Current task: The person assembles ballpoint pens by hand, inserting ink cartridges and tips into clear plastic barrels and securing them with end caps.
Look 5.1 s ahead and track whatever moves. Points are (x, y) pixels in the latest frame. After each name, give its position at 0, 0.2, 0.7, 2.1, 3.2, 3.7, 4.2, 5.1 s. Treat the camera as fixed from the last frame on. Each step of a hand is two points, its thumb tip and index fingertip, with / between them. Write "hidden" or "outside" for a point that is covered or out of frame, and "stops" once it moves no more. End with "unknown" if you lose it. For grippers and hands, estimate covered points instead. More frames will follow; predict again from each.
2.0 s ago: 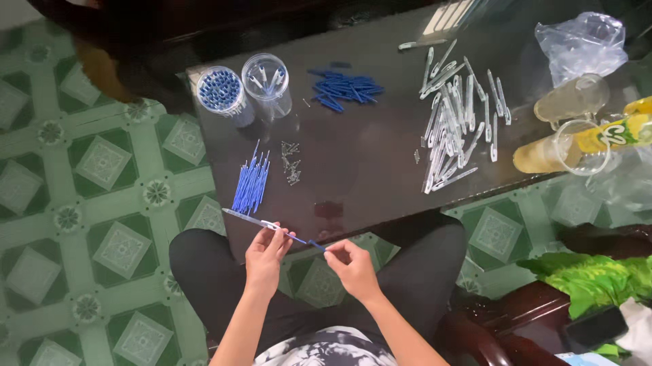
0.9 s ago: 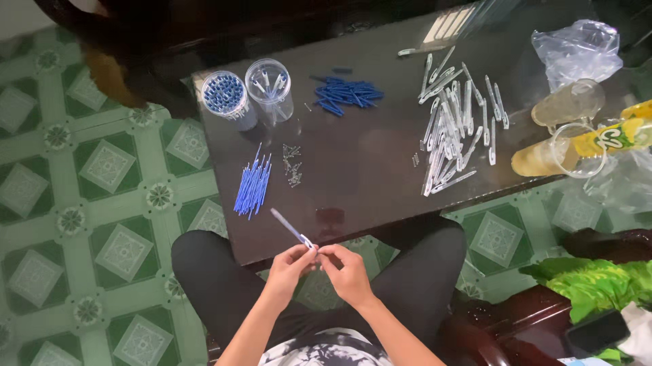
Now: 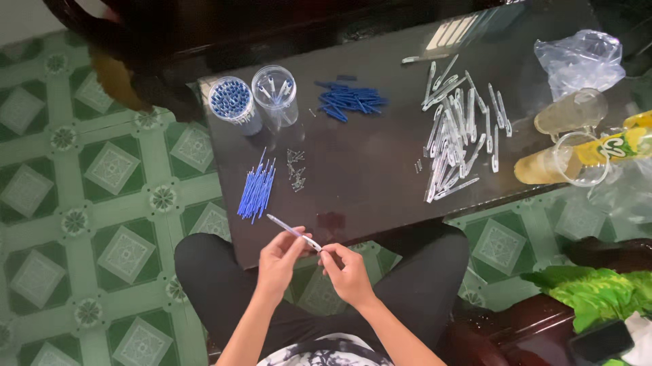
clear pen barrel: (293, 232) (291, 236) (298, 210) hidden hidden hidden hidden hidden
clear pen barrel: (432, 184) (432, 184) (432, 184) (432, 184) (435, 186) (443, 207) (388, 213) (350, 214)
left hand: (305, 241)/(309, 231) (300, 241)/(304, 238) (304, 234)/(307, 225) (309, 226)/(312, 229) (292, 218)/(294, 221) (245, 194)/(243, 191) (243, 193)/(241, 190) (274, 252)/(277, 257)
right hand: (323, 254)/(318, 260) (321, 253)/(318, 263) (316, 245)/(310, 252) outside/(608, 238) (427, 206)/(434, 209) (458, 216)/(462, 216) (406, 214)/(408, 210) (308, 189)/(304, 186)

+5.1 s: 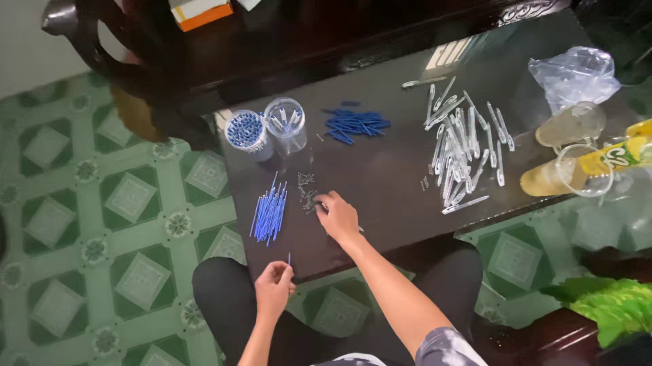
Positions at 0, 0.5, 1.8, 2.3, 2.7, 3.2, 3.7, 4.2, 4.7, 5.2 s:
clear pen barrel: (360, 228) (365, 237) (364, 286) (352, 290) (356, 281) (346, 277) (334, 291) (325, 288) (312, 264) (308, 255)
blue ink cartridge: (289, 264) (288, 263) (325, 278) (316, 279) (314, 275) (318, 280) (318, 294) hidden hidden hidden
small metal spring: (317, 204) (325, 210) (336, 268) (324, 274) (322, 269) hidden hidden hidden hidden hidden
blue pen end cap: hidden hidden hidden hidden hidden hidden hidden hidden (356, 142) (363, 159)
left hand: (288, 267)/(290, 271) (288, 266)/(291, 269) (325, 280)/(325, 286) (321, 279)/(322, 279) (316, 275)/(317, 282) (318, 281)/(320, 285) (324, 298)/(321, 292) (325, 290)/(317, 294) (301, 278)/(300, 284) (303, 269)/(300, 273)
right hand: (318, 204)/(314, 202) (325, 210)/(322, 208) (342, 263)/(340, 263) (327, 272)/(325, 273) (350, 262)/(348, 268) (337, 277)/(331, 277) (335, 291)/(331, 292) (321, 270)/(335, 266) (350, 140)/(354, 137) (366, 166)/(368, 167)

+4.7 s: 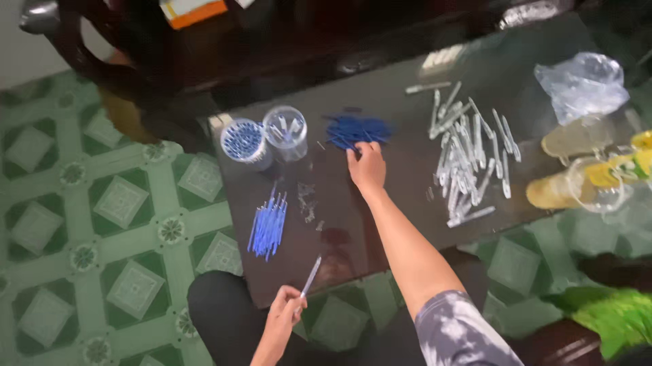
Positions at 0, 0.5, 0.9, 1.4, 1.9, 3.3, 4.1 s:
clear pen barrel: (311, 278) (306, 268) (295, 260) (278, 263) (285, 266) (286, 268) (300, 268)
blue pen end cap: (356, 149) (364, 168) (366, 271) (339, 293) (336, 292) (325, 288) hidden
left hand: (300, 293)/(299, 299) (302, 284)/(299, 288) (297, 273)/(307, 263) (289, 273)/(290, 261) (296, 276)/(296, 265) (302, 278)/(300, 266) (311, 282)/(315, 272)
right hand: (350, 148)/(354, 145) (366, 175)/(369, 176) (370, 280)/(361, 264) (333, 297)/(337, 296) (327, 294)/(330, 292) (325, 297)/(317, 289) (326, 294)/(327, 292)

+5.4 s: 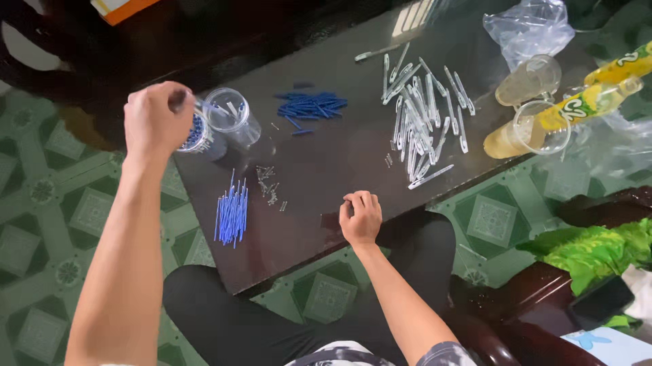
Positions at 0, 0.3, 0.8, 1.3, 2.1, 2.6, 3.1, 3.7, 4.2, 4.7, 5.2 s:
clear pen barrel: hidden hidden hidden (410, 161) (327, 207) (326, 216) (327, 223) (333, 244) (327, 261) (319, 266) (323, 251)
blue ink cartridge: hidden hidden hidden hidden hidden hidden (215, 205) (280, 231) (289, 267) (286, 270) (299, 282)
small metal spring: hidden hidden hidden hidden hidden hidden (298, 216) (320, 238) (300, 250) (291, 264) hidden
left hand: (193, 103)/(191, 97) (219, 136)/(209, 122) (277, 266)/(279, 259) (271, 261)/(275, 257) (214, 218)/(212, 214) (218, 217)/(214, 214) (217, 212)/(216, 212) (280, 240)/(281, 233) (285, 275)/(289, 268) (286, 275)/(289, 264) (300, 288)/(302, 289)
right hand: (350, 202)/(346, 202) (349, 201)/(346, 202) (389, 165)/(383, 168) (417, 151)/(420, 152) (330, 211)/(329, 208) (279, 212)/(286, 202) (299, 218)/(300, 215) (323, 245)/(316, 239) (306, 247)/(305, 242) (295, 261)/(295, 255) (335, 219)/(327, 225)

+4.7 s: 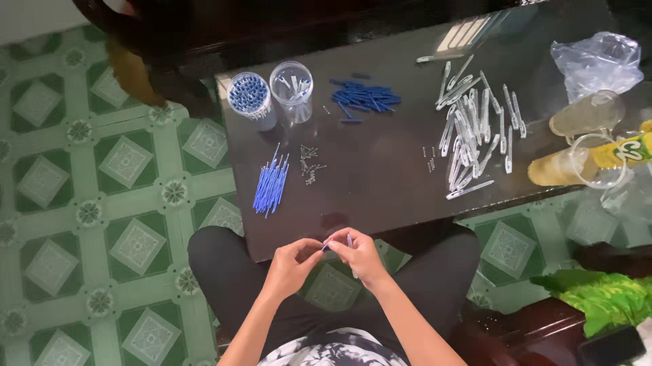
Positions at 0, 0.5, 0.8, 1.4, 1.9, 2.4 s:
clear pen barrel: (351, 253) (357, 240) (353, 244) (307, 237) (266, 238) (271, 227)
blue ink cartridge: (319, 250) (328, 265) (330, 270) (320, 276) (298, 259) (313, 246)
blue pen end cap: (351, 121) (351, 121) (351, 121) (351, 121) (352, 126) (346, 253)
left hand: (319, 255)/(323, 245) (330, 270)/(331, 272) (336, 271)/(337, 274) (319, 259)/(313, 266) (290, 249)/(289, 247) (299, 237)/(297, 236)
right hand: (329, 243)/(329, 238) (374, 212)/(366, 215) (370, 215)/(363, 218) (328, 189)/(322, 191) (356, 132)/(357, 135) (348, 253)/(351, 248)

